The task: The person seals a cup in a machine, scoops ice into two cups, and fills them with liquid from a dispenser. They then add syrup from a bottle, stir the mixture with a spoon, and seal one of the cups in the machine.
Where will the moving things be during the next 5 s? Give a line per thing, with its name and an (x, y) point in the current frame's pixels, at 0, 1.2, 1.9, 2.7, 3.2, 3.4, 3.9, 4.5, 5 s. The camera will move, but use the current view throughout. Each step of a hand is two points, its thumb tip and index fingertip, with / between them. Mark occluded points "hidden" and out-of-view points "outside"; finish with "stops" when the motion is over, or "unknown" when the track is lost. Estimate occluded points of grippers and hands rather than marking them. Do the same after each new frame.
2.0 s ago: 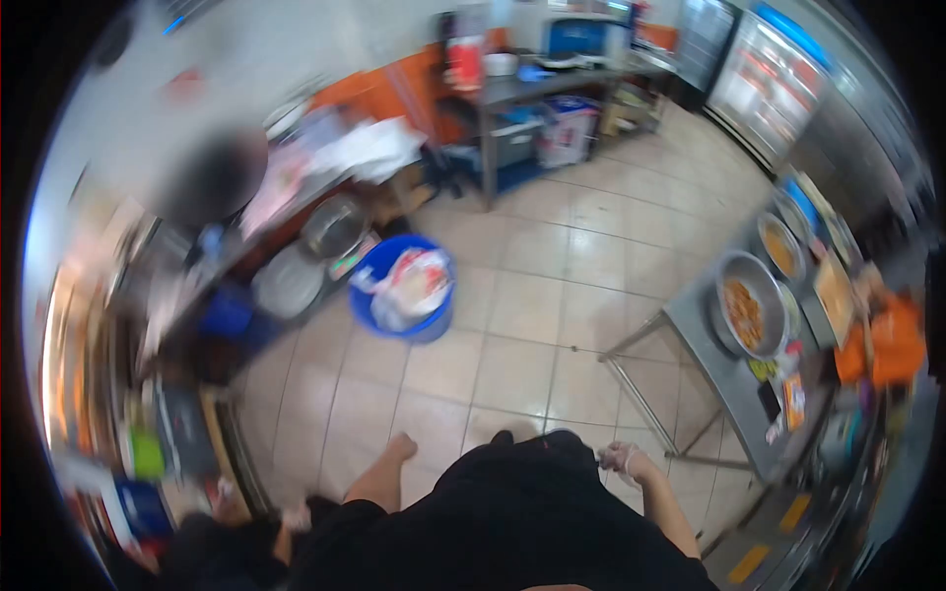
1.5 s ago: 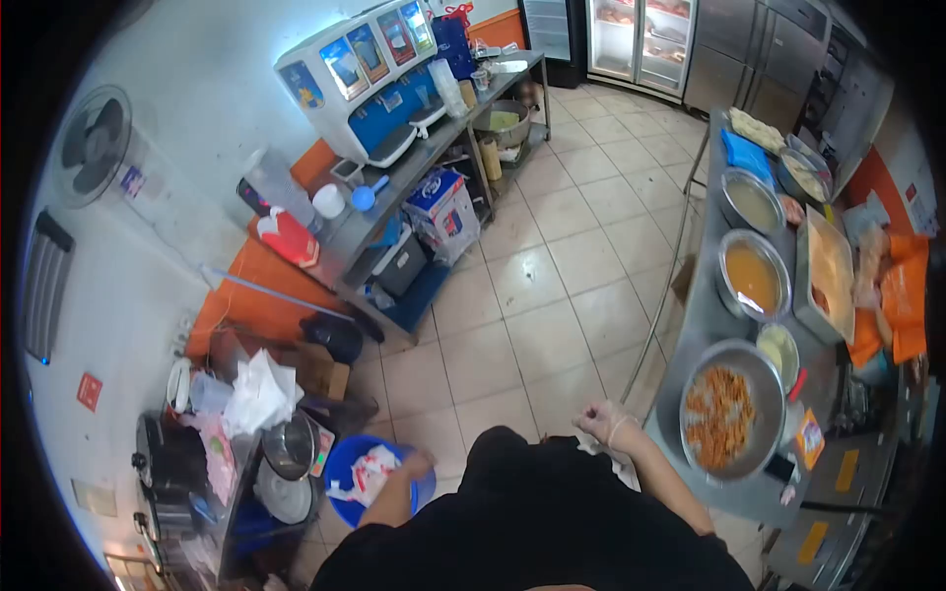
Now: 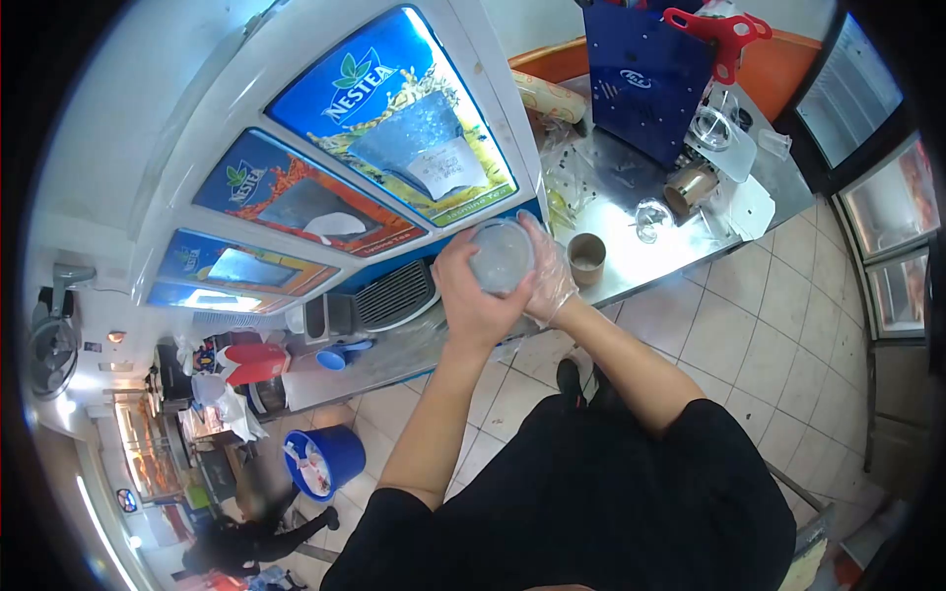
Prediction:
left hand: (528, 272)/(478, 233) (895, 430)/(901, 404) unknown
right hand: (499, 284)/(527, 207) (885, 439)/(886, 438) unknown

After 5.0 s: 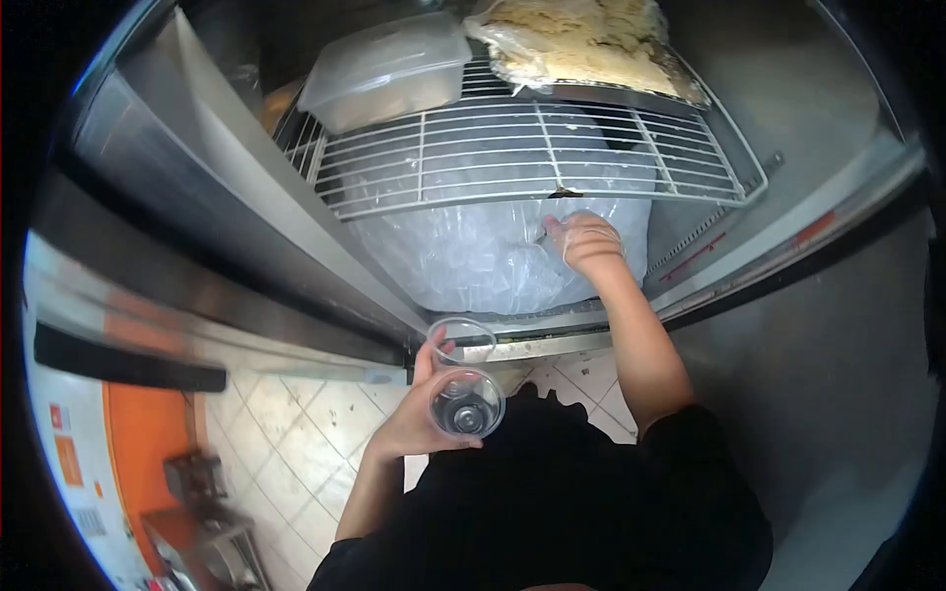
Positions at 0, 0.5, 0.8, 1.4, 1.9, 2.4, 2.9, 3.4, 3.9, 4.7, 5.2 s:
clear plastic cup: (466, 406) (498, 393) (508, 377) (482, 363) (479, 373) (500, 349) (481, 356) (496, 375) (517, 363) (492, 373) (497, 370)
clear plastic cup: (461, 344) (481, 335) (494, 328) (466, 314) (469, 316) (484, 299) (464, 300) (494, 320) (509, 305) (480, 318) (489, 319)
metal ice scoop: (544, 235) (548, 241) (585, 259) (587, 282) (566, 261) (540, 296) (573, 255) (583, 252) (569, 278) (532, 257) (592, 262)
left hand: (474, 451)/(479, 378) (511, 422)/(502, 361) (513, 403)/(510, 347) (497, 384)/(483, 332) (492, 396)/(484, 339) (514, 376)/(504, 315) (503, 381)/(482, 321) (507, 405)/(504, 344) (528, 385)/(523, 331) (506, 390)/(496, 338) (508, 390)/(503, 338)
right hand: (554, 215)/(573, 230) (556, 242)/(563, 255) (616, 260)/(625, 276) (623, 276)/(644, 285) (573, 254)/(588, 269) (586, 286)/(607, 296) (594, 244)/(614, 255) (610, 259)/(614, 268) (609, 274)/(631, 279) (536, 254)/(541, 256) (617, 267)/(621, 279)

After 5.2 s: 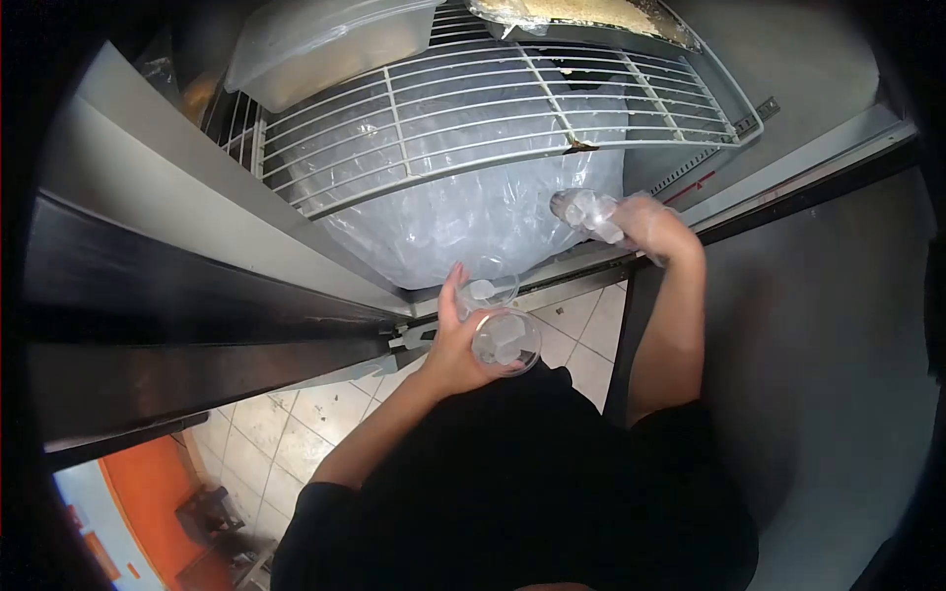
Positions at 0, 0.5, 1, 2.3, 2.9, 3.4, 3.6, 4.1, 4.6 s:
clear plastic cup: (506, 343) (515, 332) (500, 347) (506, 356) (503, 433) (452, 559) (436, 590) outside outside
clear plastic cup: (486, 290) (492, 280) (474, 294) (445, 307) (427, 428) (391, 556) (382, 587) outside outside
metal ice scoop: (588, 213) (587, 213) (541, 206) (524, 215) (524, 215) (524, 215) (524, 215) hidden hidden
left hand: (521, 360)/(506, 307) (532, 352)/(514, 296) (520, 360)/(496, 306) (526, 359)/(481, 315) (524, 415)/(458, 417) (469, 546)/(412, 554) (447, 580)/(398, 587) outside outside
right hand: (610, 214)/(613, 224) (627, 197)/(628, 195) (549, 203)/(557, 207) (529, 183)/(522, 159) (519, 184)/(517, 174) (426, 401)/(420, 382) outside outside outside

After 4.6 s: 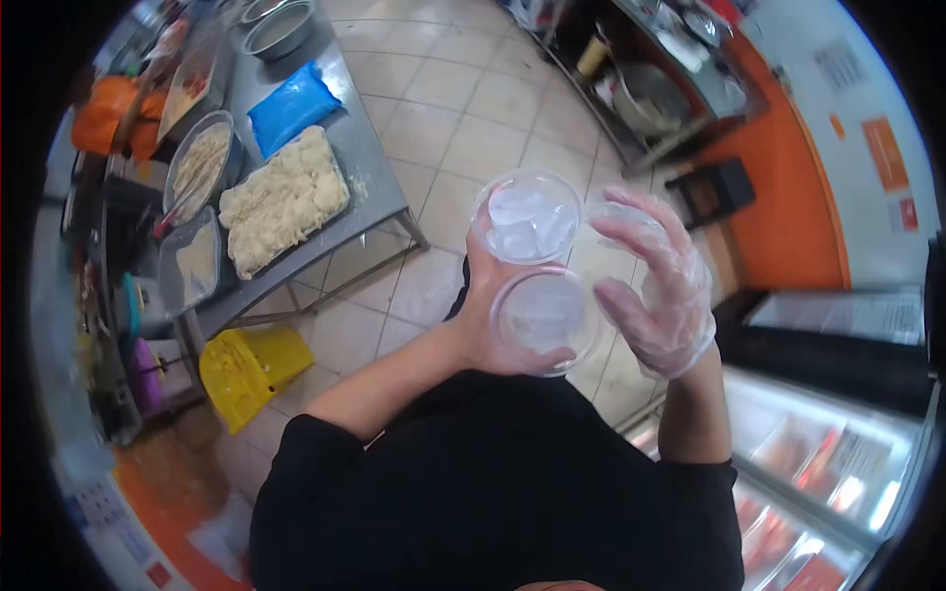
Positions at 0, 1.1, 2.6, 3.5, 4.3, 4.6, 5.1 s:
clear plastic cup: (544, 321) outside outside outside stops
clear plastic cup: (528, 219) outside outside outside outside stops
left hand: (569, 346)/(562, 262) outside outside outside outside stops
right hand: (590, 284)/(597, 228) outside outside outside stops

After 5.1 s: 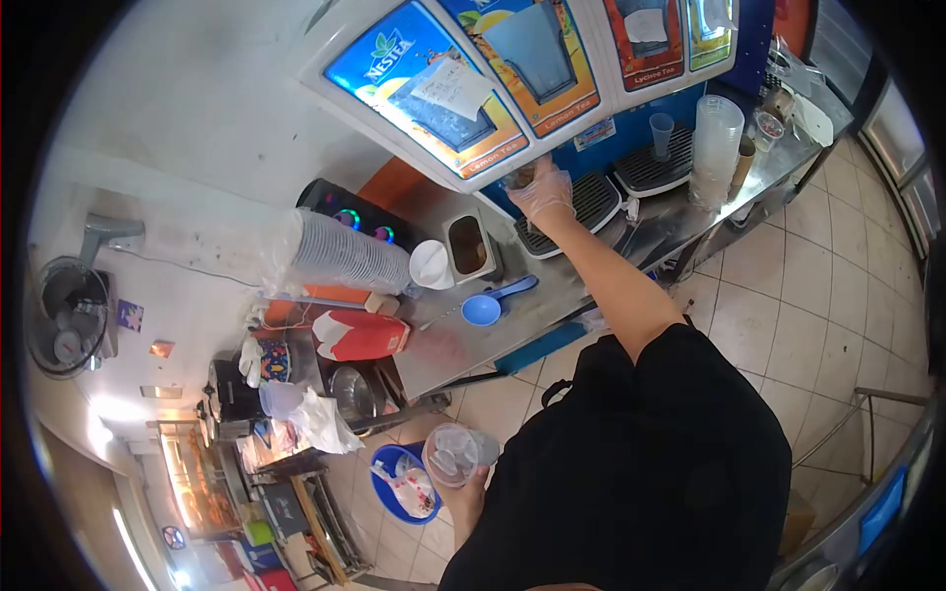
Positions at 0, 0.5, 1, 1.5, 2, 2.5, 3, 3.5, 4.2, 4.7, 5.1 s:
clear plastic cup: (525, 182) (527, 179) (527, 180) (527, 179) (565, 262) (578, 275) stops
clear plastic cup: (458, 454) (459, 454) (456, 453) (455, 452) (463, 446) (515, 401) (639, 275) (670, 185) (781, 153) (761, 136) (699, 164)
stack of clear plastic cups: (714, 151) (714, 151) (714, 151) (714, 151) (714, 151) (714, 151) (714, 151) (714, 151) (714, 151) (708, 146) (649, 175)
left hand: (483, 463)/(437, 432) (485, 462)/(437, 434) (481, 462)/(437, 433) (484, 462)/(435, 431) (488, 455)/(444, 424) (548, 409)/(497, 376) (661, 282)/(611, 263) (692, 190)/(641, 176) (781, 165)/(737, 100) (732, 160)/(694, 115) (680, 190)/(639, 153)
right hand: (508, 184)/(534, 151) (504, 180)/(530, 149) (505, 182)/(527, 150) (504, 184)/(525, 151) (552, 271)/(562, 228) (574, 290)/(578, 244) (747, 288)/(740, 272) (792, 200)/(788, 179) (761, 171)/(781, 115) (745, 144)/(765, 116) (687, 179)/(701, 139)

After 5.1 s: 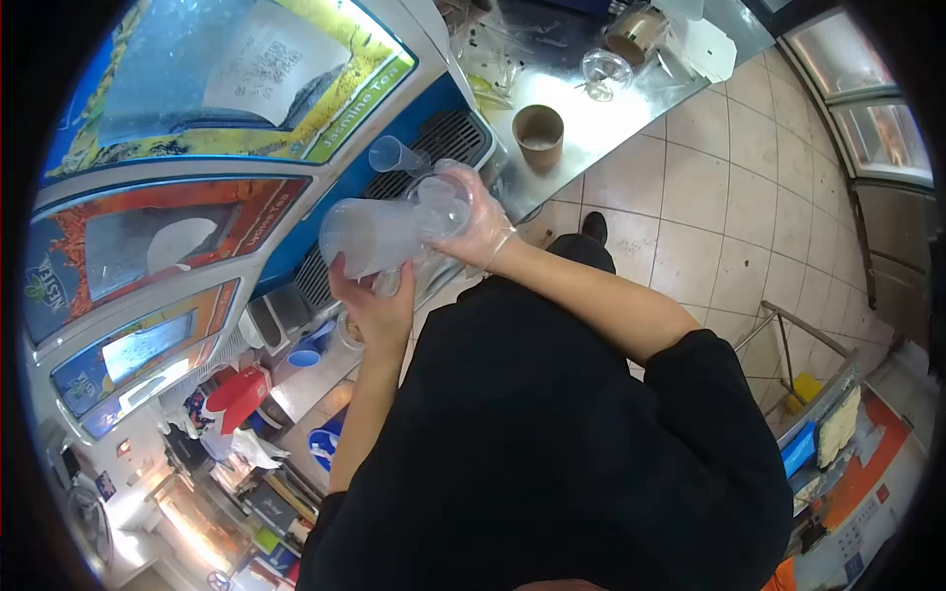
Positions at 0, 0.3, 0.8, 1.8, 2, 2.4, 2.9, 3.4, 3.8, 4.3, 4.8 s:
clear plastic cup: (440, 208) (417, 183) (410, 117) (416, 97) (414, 87) (409, 91) (409, 100) (411, 105) (412, 110) (415, 100) (445, 128)
left hand: (411, 260)/(338, 249) (396, 278)/(326, 267) (385, 291)/(319, 270) unknown
right hand: (424, 237)/(443, 165) (399, 206)/(422, 137) (370, 140)/(398, 62) (386, 132)/(399, 62) (384, 129)/(405, 57) (383, 134)/(411, 59) (372, 135)/(395, 63) (379, 142)/(388, 67) (382, 149)/(389, 73) (387, 139)/(395, 68) (418, 159)/(452, 90)

